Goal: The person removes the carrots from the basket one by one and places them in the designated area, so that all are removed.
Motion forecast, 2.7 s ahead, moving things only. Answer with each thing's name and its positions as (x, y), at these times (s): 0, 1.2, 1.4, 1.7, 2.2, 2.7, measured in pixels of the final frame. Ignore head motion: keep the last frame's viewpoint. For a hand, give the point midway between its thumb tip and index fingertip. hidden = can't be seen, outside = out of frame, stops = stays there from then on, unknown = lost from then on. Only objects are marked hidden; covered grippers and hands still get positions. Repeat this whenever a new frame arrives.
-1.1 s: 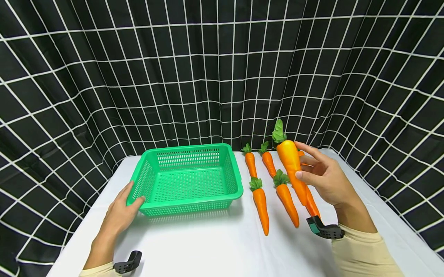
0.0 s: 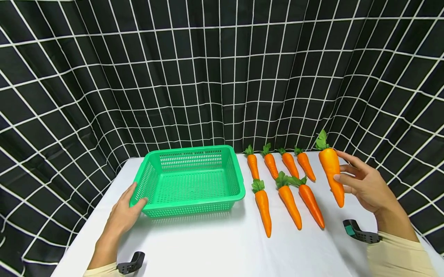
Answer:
orange toy carrot with green leaves: (332, 171) (335, 194) (334, 197) (333, 199) (330, 200) hidden
right hand: (339, 164) (339, 189) (336, 192) (338, 195) (336, 196) unknown

